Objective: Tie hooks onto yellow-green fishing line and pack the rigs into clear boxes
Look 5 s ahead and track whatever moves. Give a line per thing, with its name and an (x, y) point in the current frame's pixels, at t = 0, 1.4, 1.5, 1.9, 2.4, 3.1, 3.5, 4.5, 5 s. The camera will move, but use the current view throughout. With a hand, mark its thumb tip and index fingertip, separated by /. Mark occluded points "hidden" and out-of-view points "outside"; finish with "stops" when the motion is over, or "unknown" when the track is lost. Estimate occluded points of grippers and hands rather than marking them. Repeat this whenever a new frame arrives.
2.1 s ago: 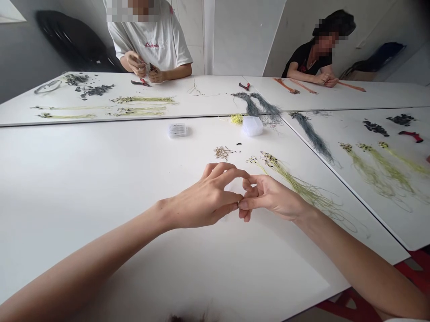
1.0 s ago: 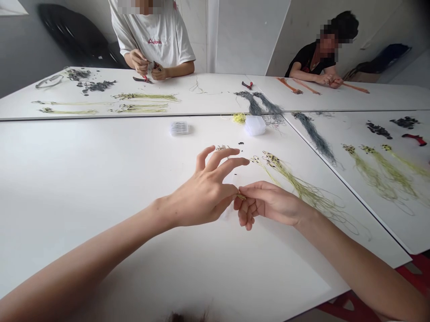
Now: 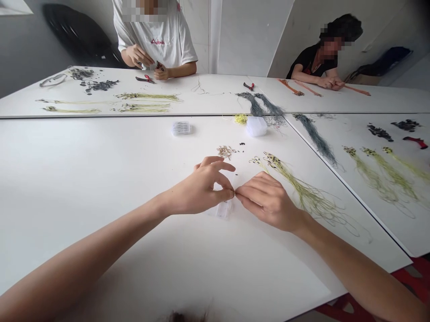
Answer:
coiled yellow-green fishing rig: (234, 193) (219, 203) (220, 203) (219, 204) (219, 205) (218, 205) (218, 208) (213, 207) (218, 204)
open clear plastic box: (225, 204) (225, 204) (225, 204) (225, 204) (225, 204) (225, 204) (221, 197) (216, 198) (218, 191)
left hand: (233, 193)/(232, 202) (220, 203)/(211, 214) (219, 203)/(212, 214) (217, 203)/(210, 216) (215, 203)/(207, 216) (215, 203)/(206, 212) (218, 204)/(207, 211) (206, 199)/(213, 200) (213, 216)/(223, 206)
right hand: (243, 198)/(237, 201) (226, 210)/(220, 212) (226, 210)/(221, 213) (224, 208)/(222, 214) (224, 207)/(221, 212) (225, 206)/(222, 217) (225, 206)/(223, 217) (223, 207)/(225, 218) (226, 204)/(227, 213)

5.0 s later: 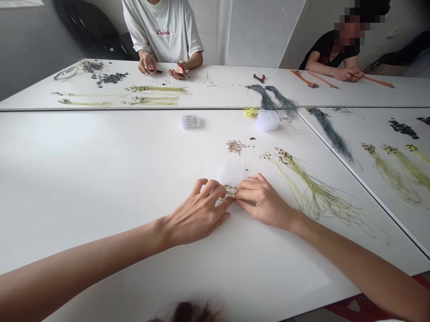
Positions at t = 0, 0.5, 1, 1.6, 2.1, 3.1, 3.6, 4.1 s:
left hand: (226, 210)/(235, 200) (229, 209)/(234, 201) (215, 209)/(226, 201) (227, 208)/(234, 201) (228, 205)/(237, 199) (247, 233)/(261, 234) stops
right hand: (238, 198)/(239, 207) (244, 204)/(241, 209) (242, 205)/(245, 212) (242, 203)/(245, 211) (243, 201)/(241, 205) (289, 158)/(287, 160) (290, 160)/(288, 163) (288, 160)/(285, 161)

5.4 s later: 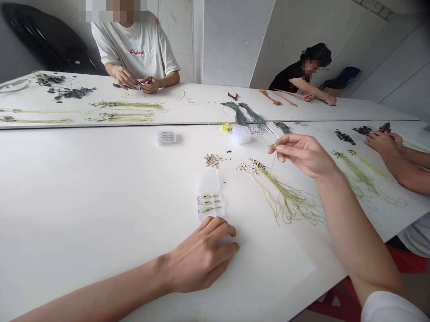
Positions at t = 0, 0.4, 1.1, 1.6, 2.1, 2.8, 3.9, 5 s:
yellow-green fishing line with beads: (277, 165) (359, 145) (228, 230) (230, 234) (234, 227) (236, 226) (233, 222) (234, 226)
small metal fishing hook: hidden hidden hidden hidden hidden (220, 159) (230, 198) (231, 205)
left hand: (227, 254)/(239, 253) (226, 251)/(242, 249) (217, 220)/(223, 213) (225, 232)/(230, 231) (220, 174)/(221, 177) (219, 161)/(221, 162) (227, 197)/(229, 190) (235, 207)/(236, 206)
right hand: (277, 150)/(276, 149) (387, 134)/(379, 136) (231, 213)/(230, 217) (229, 226)/(229, 228) (238, 213)/(236, 215) (241, 206)/(242, 211) (240, 202)/(239, 207) (234, 205)/(233, 210)

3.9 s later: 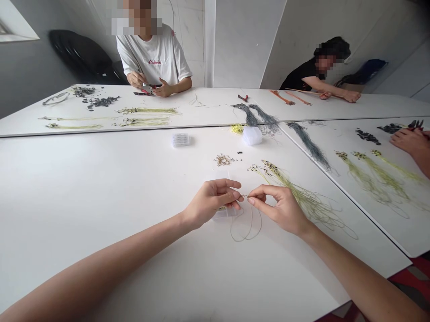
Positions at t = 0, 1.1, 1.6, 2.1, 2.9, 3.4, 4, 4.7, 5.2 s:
yellow-green fishing line with beads: (246, 219) (247, 223) (247, 223) (246, 222) (246, 221) (245, 221) (247, 205) stops
left hand: (240, 194)/(241, 188) (248, 205)/(248, 204) (237, 197)/(239, 206) (234, 200)/(237, 204) (237, 203)/(243, 201) (235, 205)/(238, 210) (239, 202)/(240, 209) (239, 202)/(245, 206) (237, 202)/(239, 210)
right hand: (253, 200)/(251, 205) (247, 202)/(246, 207) (244, 204)/(243, 204) (246, 205)/(243, 205) (245, 205)/(243, 208) (244, 205)/(245, 213) (256, 211)/(243, 199) (245, 204)/(249, 211) (247, 210)/(243, 209)

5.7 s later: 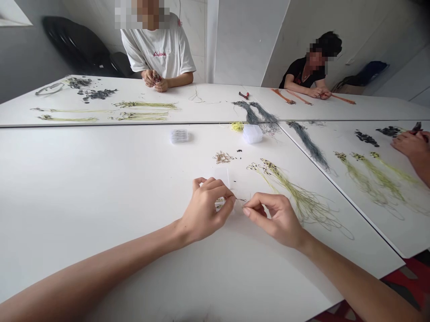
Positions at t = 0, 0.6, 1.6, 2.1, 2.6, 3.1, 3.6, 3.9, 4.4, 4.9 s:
yellow-green fishing line with beads: (243, 201) (246, 205) (243, 202) (244, 206) (251, 219) (244, 207) (246, 204) (245, 218) stops
left hand: (232, 198)/(233, 206) (237, 204)/(237, 213) (236, 200)/(238, 206) (238, 206)/(238, 214) (248, 218)/(247, 232) (243, 206)/(246, 215) (242, 205)/(241, 207) (242, 223)/(250, 225) (240, 221)/(249, 220) (241, 220)/(250, 224)
right hand: (249, 211)/(253, 219) (252, 200)/(257, 206) (247, 203)/(248, 206) (248, 207)/(253, 213) (246, 207)/(247, 212) (250, 210)/(244, 212) (254, 206)/(256, 210) (247, 227)/(246, 228) (247, 225)/(245, 227) (244, 225)/(246, 231)

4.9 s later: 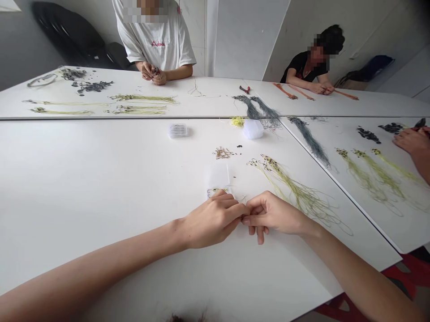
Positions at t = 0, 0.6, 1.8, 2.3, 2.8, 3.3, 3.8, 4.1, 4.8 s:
yellow-green fishing line with beads: (243, 213) (241, 206) (240, 197) (241, 194) (245, 194) (250, 185) (253, 187) (253, 188) (249, 185)
left hand: (240, 216)/(249, 220) (237, 211)/(242, 211) (237, 197)/(240, 203) (242, 195)/(249, 199) (246, 195)/(249, 198) (251, 199)/(258, 188) (244, 186)/(250, 179) (252, 193)/(262, 194) (247, 188)/(246, 205)
right hand: (243, 222)/(245, 227) (245, 207)/(246, 212) (244, 201)/(244, 206) (246, 198)/(244, 204) (249, 198)/(245, 201) (253, 190)/(249, 194) (255, 185)/(255, 188) (256, 187)/(257, 193) (252, 189)/(250, 186)

